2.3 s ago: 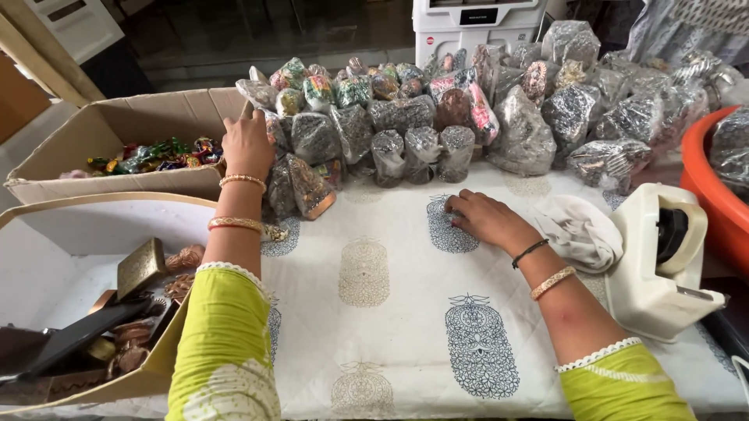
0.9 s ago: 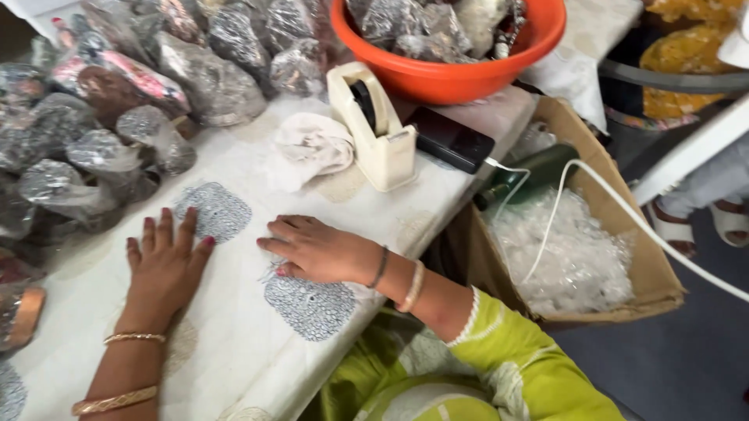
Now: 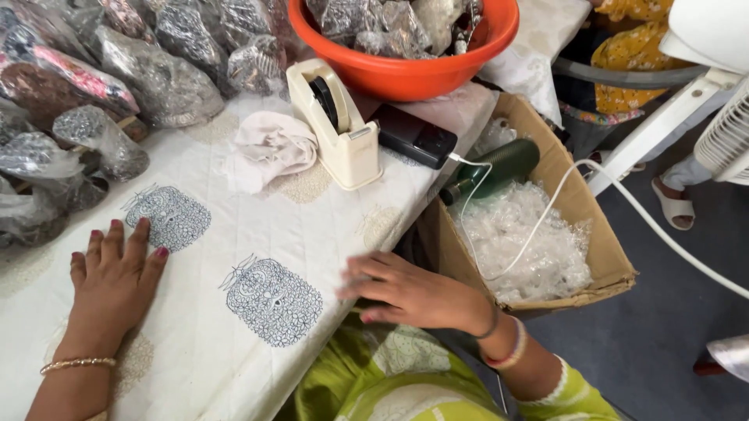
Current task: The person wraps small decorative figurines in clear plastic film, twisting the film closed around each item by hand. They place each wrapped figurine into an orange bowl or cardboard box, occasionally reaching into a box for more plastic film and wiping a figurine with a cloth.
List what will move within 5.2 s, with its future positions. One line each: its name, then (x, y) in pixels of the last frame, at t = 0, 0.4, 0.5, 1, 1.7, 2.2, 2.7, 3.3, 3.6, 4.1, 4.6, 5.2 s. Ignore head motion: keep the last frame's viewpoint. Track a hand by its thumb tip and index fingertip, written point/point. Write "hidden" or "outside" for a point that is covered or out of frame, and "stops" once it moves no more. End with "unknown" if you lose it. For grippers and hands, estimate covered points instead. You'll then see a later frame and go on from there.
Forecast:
left hand: (162, 252)/(140, 218) (156, 252)/(132, 219) (155, 252)/(132, 219) (159, 255)/(135, 221) (157, 254)/(133, 221) (155, 256)/(131, 222) (154, 256)/(129, 222) (245, 247)/(248, 229) (424, 233)/(432, 218) (477, 247)/(493, 199) (489, 241)/(491, 195) (457, 210)/(467, 195)
right hand: (367, 328)/(346, 303) (640, 188)/(611, 223) (546, 180)/(540, 194) (499, 250)/(474, 217) (540, 191)/(535, 175) (494, 269)/(481, 259) (479, 252)/(474, 247) (475, 217)/(479, 198) (503, 187)/(500, 182) (487, 217)/(476, 203) (503, 184)/(496, 187) (649, 136)/(634, 140)

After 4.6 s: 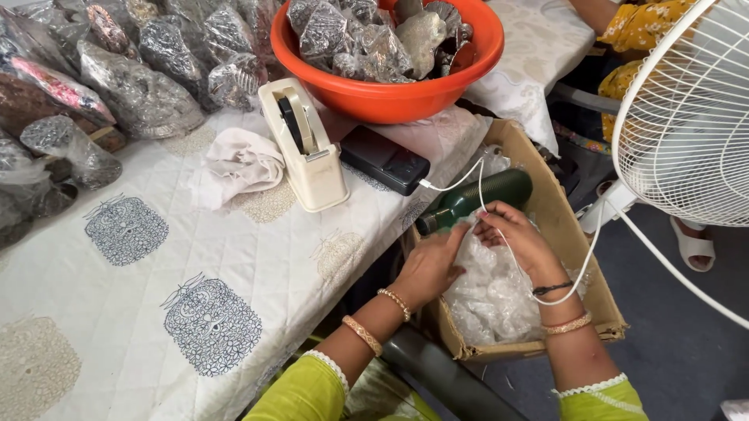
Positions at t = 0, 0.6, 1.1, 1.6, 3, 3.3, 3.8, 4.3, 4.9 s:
clear plastic film sheet: hidden (437, 228) (435, 229) (447, 237) (196, 201) (130, 223) (97, 235) (122, 204) (137, 216)
left hand: (463, 273)/(467, 226) (431, 240)/(441, 225) (434, 253)/(434, 242) (430, 265)/(433, 244) (143, 201)/(146, 168) (84, 223)/(88, 183) (68, 244)/(47, 196) (75, 249)/(47, 198) (106, 255)/(19, 189)
right hand: (487, 214)/(481, 217) (634, 177)/(619, 180) (596, 410)/(605, 371) (484, 267)/(474, 227) (484, 258)/(481, 236) (453, 248)/(451, 219) (114, 221)/(79, 185) (148, 145)/(149, 149) (154, 163)/(141, 155)

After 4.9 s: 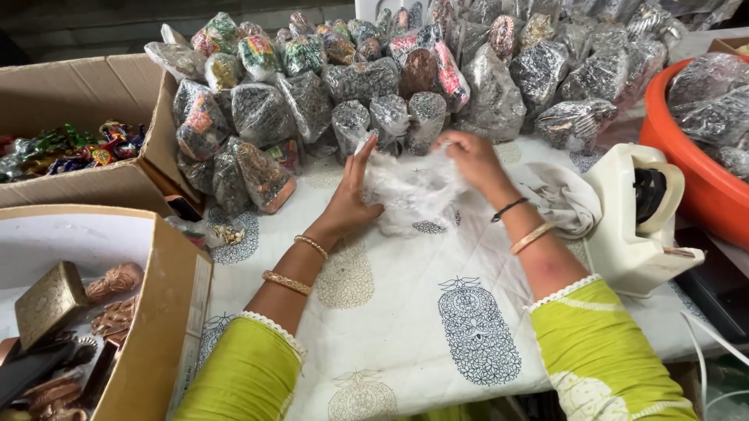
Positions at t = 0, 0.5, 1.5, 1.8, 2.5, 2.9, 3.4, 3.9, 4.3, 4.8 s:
clear plastic film sheet: (412, 191) (413, 211) (392, 201) (401, 202) (403, 159) (426, 189) (436, 206) (413, 208) (414, 195) (408, 196)
crumpled clear plastic film piece: hidden hidden (484, 178) hidden hidden hidden hidden hidden hidden (485, 214)
left hand: (383, 209)/(375, 135) (381, 213)/(400, 148) (366, 174)/(362, 169) (373, 173)/(365, 172) (339, 171)/(335, 165) (428, 243)/(433, 210) (406, 200)/(400, 172) (361, 174)/(368, 175) (346, 168)/(348, 168) (350, 182)/(351, 168)
right hand: (443, 155)/(435, 142) (402, 190)/(404, 172) (475, 116)/(466, 120) (395, 189)/(401, 173) (465, 138)/(462, 136) (447, 147)/(449, 151) (439, 155)/(434, 151) (438, 148)/(446, 161) (451, 139)/(450, 152) (456, 144)/(460, 154)

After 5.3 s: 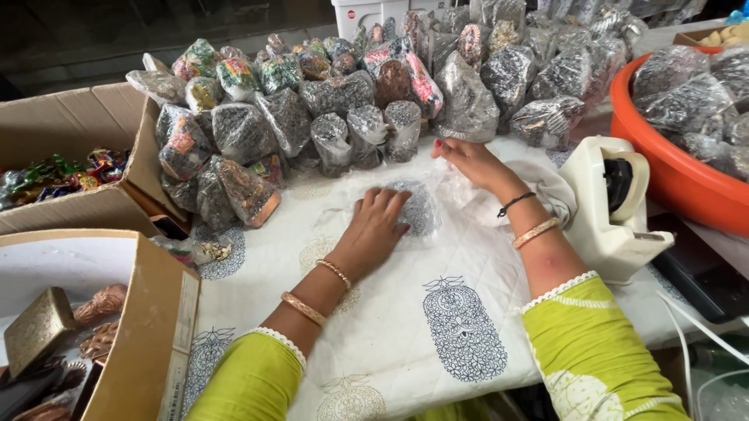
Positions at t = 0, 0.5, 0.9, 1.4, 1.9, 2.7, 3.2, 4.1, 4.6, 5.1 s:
clear plastic film sheet: (400, 210) (391, 203) (391, 203) (391, 203) (391, 203) (391, 203) (391, 203) (387, 204) (387, 205) (379, 205)
crumpled clear plastic film piece: (459, 193) (483, 198) (614, 354) (697, 387) hidden hidden hidden hidden hidden hidden
left hand: (404, 221)/(408, 193) (417, 227)/(420, 196) (411, 225)/(410, 198) (409, 225)/(411, 199) (413, 228)/(415, 197) (426, 233)/(424, 207) (430, 237)/(432, 209) (403, 220)/(370, 193) (390, 228)/(348, 187) (359, 193)/(331, 173)
right hand: (436, 155)/(438, 159) (467, 207)/(473, 189) (604, 367)/(608, 347) (683, 387)/(700, 379) (667, 397)/(661, 376) outside/(712, 331) (621, 109)/(594, 133) (400, 200)/(394, 177) (402, 203)/(413, 167) (408, 188)/(421, 158)

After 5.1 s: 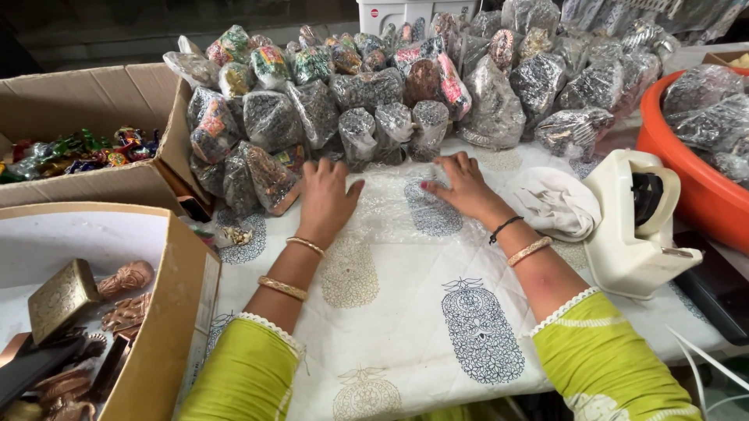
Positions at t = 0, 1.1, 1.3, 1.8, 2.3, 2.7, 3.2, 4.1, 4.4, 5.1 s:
small clear plastic scrap: hidden hidden hidden hidden hidden (397, 179) (427, 173) (724, 373) hidden hidden
left hand: (373, 192)/(345, 169) (388, 220)/(373, 182) (382, 211)/(381, 191) (359, 195)/(356, 192) (329, 174)/(332, 168) (375, 174)/(377, 168) (405, 213)/(394, 183) (406, 227)/(407, 193) (406, 227)/(406, 193) (412, 228)/(409, 196)
right hand: (421, 190)/(436, 162) (418, 234)/(418, 175) (417, 234)/(418, 175) (417, 232)/(418, 176) (418, 232)/(418, 176) (406, 181)/(402, 169) (433, 163)/(434, 160) (736, 380)/(748, 370) (688, 397)/(691, 378) (740, 348)/(735, 364)

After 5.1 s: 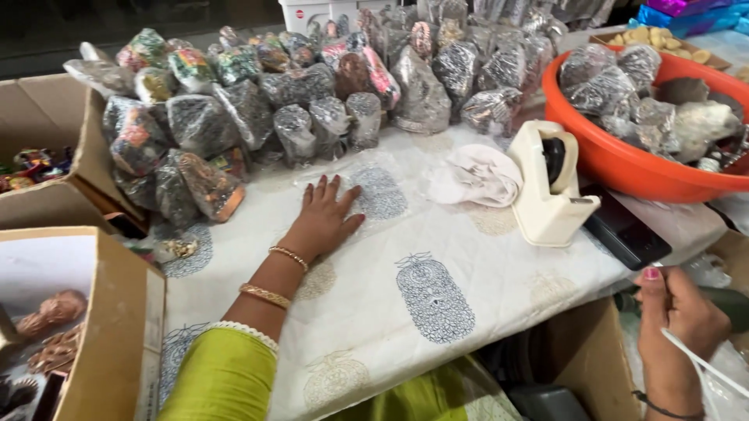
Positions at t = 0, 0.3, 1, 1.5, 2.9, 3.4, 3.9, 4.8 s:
square embossed brass box: outside outside outside outside (6, 338) outside (344, 173) (355, 186)
white wiping cloth: (476, 177) (476, 177) (476, 177) (476, 177) (476, 177) (476, 177) (476, 177) (396, 113)
left hand: (363, 215)/(356, 185) (364, 218)/(357, 188) (368, 225)/(356, 187) (305, 26)/(293, 26) (4, 337)/(14, 301) (2, 172)/outside (339, 148)/(338, 142) (337, 166)/(341, 174)
right hand: (644, 270)/(643, 285) (627, 208)/(575, 234) (350, 183)/(349, 171) (352, 187)/(353, 171) (356, 185)/(356, 169) (350, 185)/(346, 176) (359, 154)/(355, 148) (401, 107)/(410, 100)

